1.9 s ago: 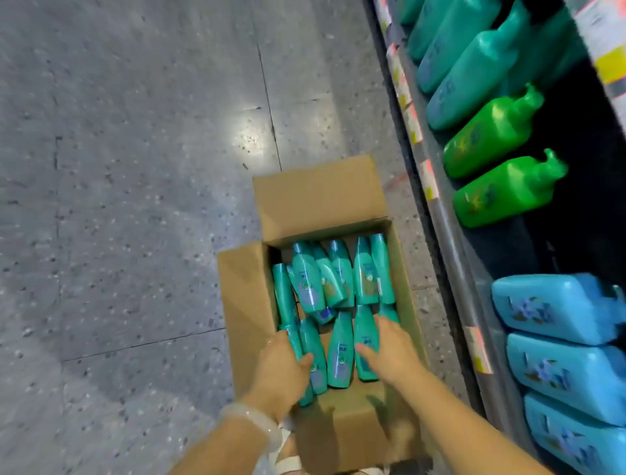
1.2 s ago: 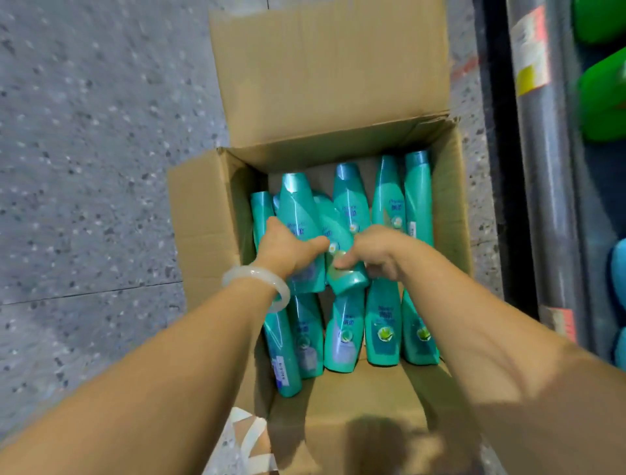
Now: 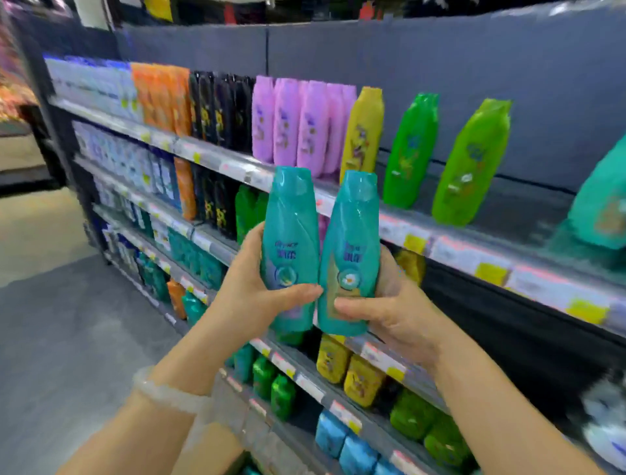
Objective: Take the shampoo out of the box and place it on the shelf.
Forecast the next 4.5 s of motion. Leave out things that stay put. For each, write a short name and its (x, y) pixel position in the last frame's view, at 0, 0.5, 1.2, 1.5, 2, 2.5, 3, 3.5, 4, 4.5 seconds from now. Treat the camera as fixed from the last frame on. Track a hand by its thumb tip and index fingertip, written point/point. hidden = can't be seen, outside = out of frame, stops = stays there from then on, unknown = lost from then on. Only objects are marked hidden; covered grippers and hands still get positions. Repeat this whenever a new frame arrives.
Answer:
teal shampoo bottle with purple label: (291, 249) outside (606, 164) (614, 167) (579, 174) (579, 174) outside outside outside outside
teal shampoo bottle with gold label: (350, 254) outside outside outside outside outside outside stops
left hand: (316, 292)/(296, 233) outside outside/(607, 148) outside/(608, 148) (582, 193)/(572, 153) (579, 195)/(570, 156) outside outside outside outside
right hand: (337, 313)/(334, 251) outside outside outside (601, 236)/(625, 224) (598, 230)/outside outside outside outside outside

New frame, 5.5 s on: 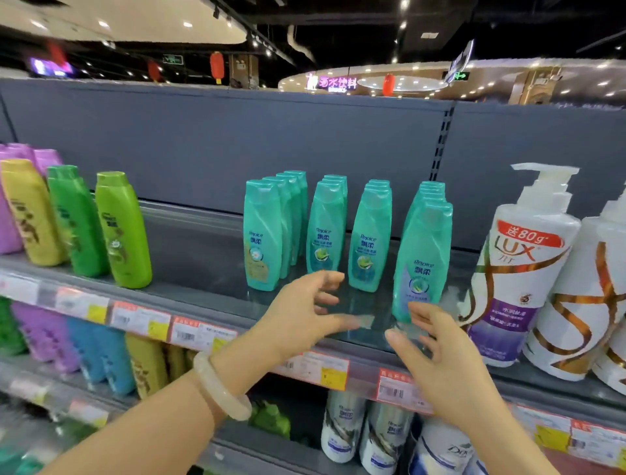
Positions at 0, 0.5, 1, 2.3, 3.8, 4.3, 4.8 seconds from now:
teal shampoo bottle with lime label: hidden hidden outside outside (343, 294) (329, 249) (322, 245)
teal shampoo bottle with lime label: hidden hidden outside outside (201, 316) (243, 282) (250, 266)
left hand: (359, 321)/(348, 271) outside outside outside (218, 325)/(212, 305) (263, 286)/(252, 270) (269, 273)/(263, 257)
right hand: (383, 331)/(401, 293) outside outside outside (340, 300)/(345, 275) (312, 265)/(324, 255) (305, 279)/(327, 267)

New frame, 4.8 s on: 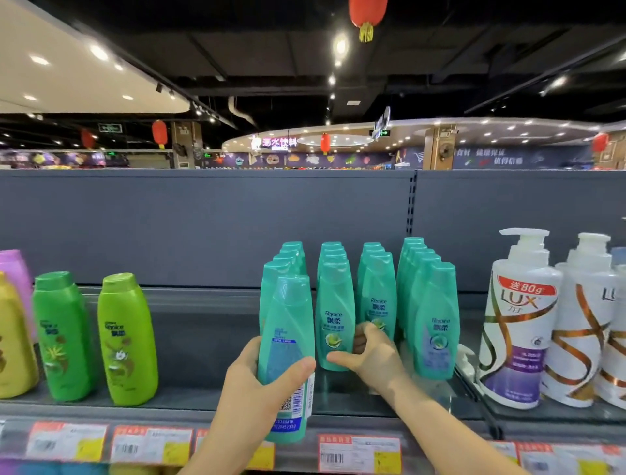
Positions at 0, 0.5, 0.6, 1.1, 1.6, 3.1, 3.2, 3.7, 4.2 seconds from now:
teal shampoo bottle with lime label: (287, 357) (376, 341) (391, 337) (390, 329) (392, 335) (383, 316) stops
left hand: (315, 363)/(299, 345) (395, 333)/(397, 327) (412, 339)/(404, 324) (431, 378)/(371, 336) (385, 371)/(387, 353) (365, 365)/(350, 351) (362, 368)/(343, 354) (355, 370)/(336, 361) (317, 380)/(292, 388)
right hand: (325, 354)/(343, 337) (396, 299)/(366, 299) (411, 301)/(384, 295) (396, 327)/(395, 314) (394, 385)/(401, 341) (378, 347)/(400, 348) (379, 347)/(400, 347) (380, 346)/(400, 348) (380, 366)/(386, 357)

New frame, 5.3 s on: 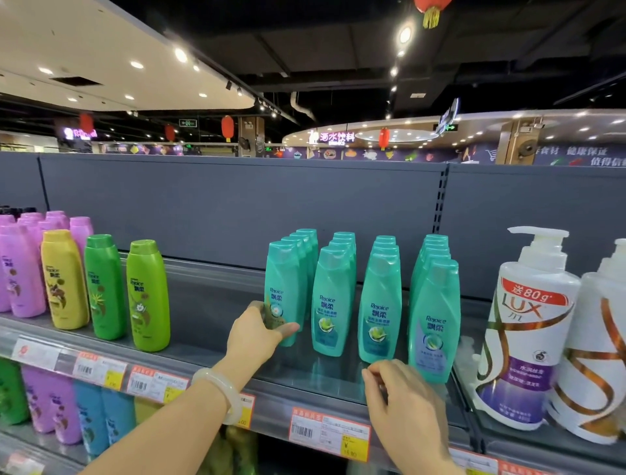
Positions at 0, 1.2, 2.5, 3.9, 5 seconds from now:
teal shampoo bottle with gold label: hidden hidden outside outside (250, 299)
teal shampoo bottle with gold label: hidden hidden outside outside (371, 326)
left hand: (297, 324)/(274, 309) outside outside outside (271, 339)/(239, 297)
right hand: (364, 372)/(370, 383) outside outside outside (333, 349)/(389, 285)

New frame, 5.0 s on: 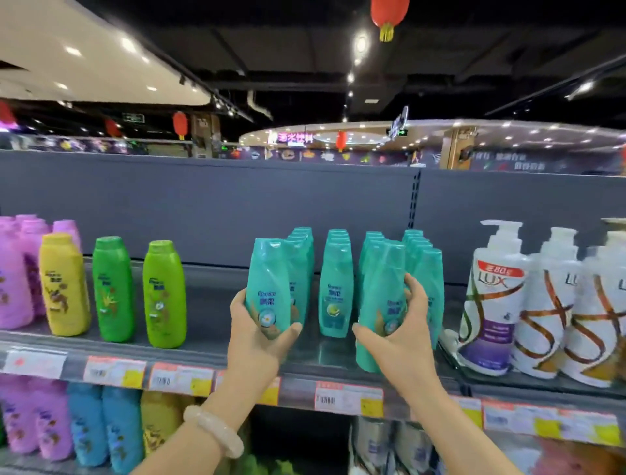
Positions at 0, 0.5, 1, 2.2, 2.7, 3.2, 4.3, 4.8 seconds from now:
teal shampoo bottle with gold label: (268, 292) (282, 295) (288, 295) (245, 298) (252, 282) (253, 280) (257, 278) (251, 280)
teal shampoo bottle with gold label: (381, 306) (334, 304) (334, 305) (287, 292) (287, 292) (288, 292) (290, 292) (281, 305)
left hand: (294, 325)/(263, 289) (304, 321)/(275, 292) (294, 328)/(287, 303) (247, 330)/(239, 305) (251, 313)/(243, 288) (258, 315)/(251, 292) (261, 312)/(253, 292) (242, 330)/(230, 305)
right hand: (354, 326)/(396, 270) (308, 326)/(346, 278) (307, 334)/(347, 290) (290, 345)/(297, 317) (283, 338)/(318, 298) (280, 333)/(308, 306) (280, 328)/(299, 321) (282, 321)/(301, 303)

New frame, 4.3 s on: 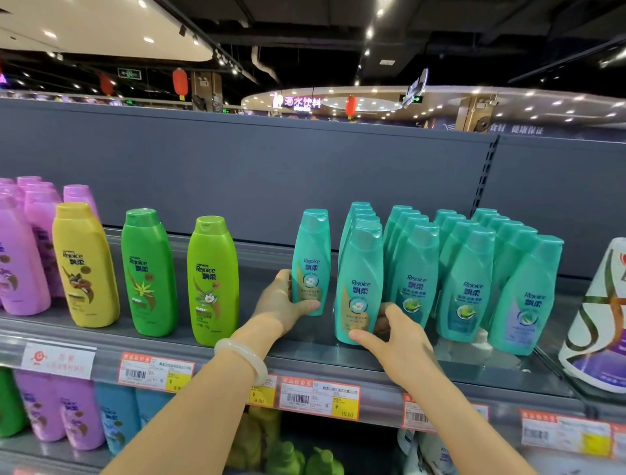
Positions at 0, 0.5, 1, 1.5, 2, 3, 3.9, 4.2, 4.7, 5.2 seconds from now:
teal shampoo bottle with gold label: hidden hidden hidden outside outside outside outside (218, 352) (289, 264) (302, 278)
teal shampoo bottle with gold label: hidden hidden hidden outside outside outside outside (359, 353) (400, 296) (372, 299)
left hand: (318, 302)/(305, 277) (310, 329)/(291, 297) outside outside outside outside outside (284, 403)/(206, 358) (318, 297)/(269, 269) (321, 324)/(296, 282)
right hand: (350, 326)/(368, 316) (366, 322)/(383, 298) outside outside outside outside outside/(144, 470) (301, 407)/(373, 340) (358, 330)/(404, 292) (336, 345)/(393, 297)

